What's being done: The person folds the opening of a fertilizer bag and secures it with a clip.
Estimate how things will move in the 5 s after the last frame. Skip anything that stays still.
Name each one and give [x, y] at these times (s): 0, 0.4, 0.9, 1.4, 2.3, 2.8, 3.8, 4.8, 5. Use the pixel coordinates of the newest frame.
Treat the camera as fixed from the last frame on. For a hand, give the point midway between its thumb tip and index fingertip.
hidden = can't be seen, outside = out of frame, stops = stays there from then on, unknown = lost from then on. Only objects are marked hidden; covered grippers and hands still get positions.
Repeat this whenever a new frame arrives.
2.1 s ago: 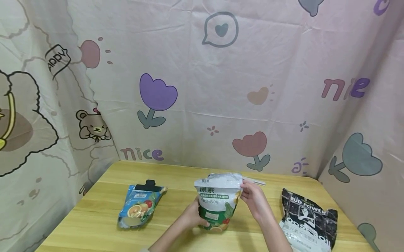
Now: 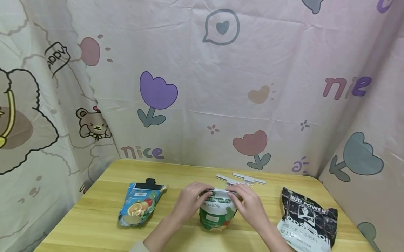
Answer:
right hand: [224, 195] [224, 194] [218, 200] [218, 202] [218, 200] [219, 200] [223, 200] [229, 200] [232, 200]

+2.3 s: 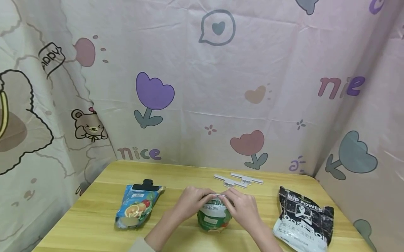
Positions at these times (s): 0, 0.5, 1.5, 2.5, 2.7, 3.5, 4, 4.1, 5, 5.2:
left hand: [212, 198] [212, 198] [211, 198] [204, 197] [200, 197] [196, 195] [205, 197] [209, 197] stops
right hand: [216, 201] [217, 200] [221, 200] [227, 200] [230, 200] [233, 199] [220, 198] [216, 198] stops

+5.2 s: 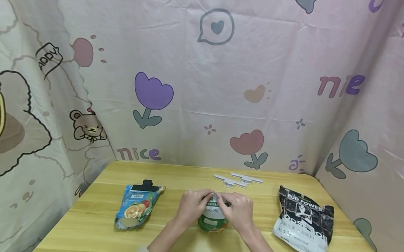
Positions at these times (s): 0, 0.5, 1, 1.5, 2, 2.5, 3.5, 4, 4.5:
left hand: [210, 196] [209, 197] [208, 197] [206, 197] [205, 197] [203, 196] stops
right hand: [215, 197] [217, 199] [219, 199] [221, 199] [224, 200] [228, 199] [233, 182] [225, 176] [225, 185]

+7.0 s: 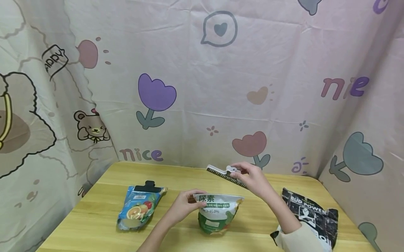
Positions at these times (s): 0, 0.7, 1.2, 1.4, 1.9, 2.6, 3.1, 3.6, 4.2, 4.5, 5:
green and white fertilizer bag: [217, 213] [217, 214] [216, 214] [217, 214] [218, 214] [218, 214] [217, 214] [215, 204] [215, 205] [215, 208] [216, 210]
long silver metal clip: [229, 175] [219, 192] [217, 197] [217, 197] [220, 196] [220, 196] [220, 194] [216, 177] [214, 178] [214, 185] [216, 188]
left hand: [204, 201] [204, 200] [203, 199] [204, 201] [203, 199] [203, 201] [206, 213] [203, 203] [208, 209] [207, 214] [207, 213]
right hand: [226, 173] [217, 190] [213, 194] [213, 195] [228, 196] [234, 200] [228, 210] [222, 199] [218, 205] [218, 209] [220, 209]

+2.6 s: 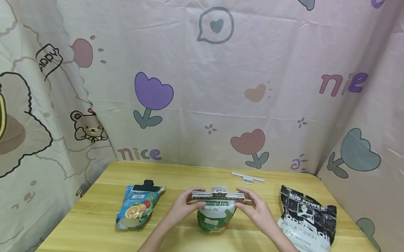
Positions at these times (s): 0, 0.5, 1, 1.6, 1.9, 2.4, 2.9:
green and white fertilizer bag: [216, 213] [215, 212] [214, 203] [213, 203] [213, 207] stops
long silver metal clip: [218, 195] [218, 193] [214, 175] [213, 177] [212, 184] stops
left hand: [201, 200] [205, 211] [201, 201] [207, 207] [205, 212] stops
right hand: [233, 199] [226, 208] [221, 198] [216, 204] [216, 207] [218, 207] [222, 207]

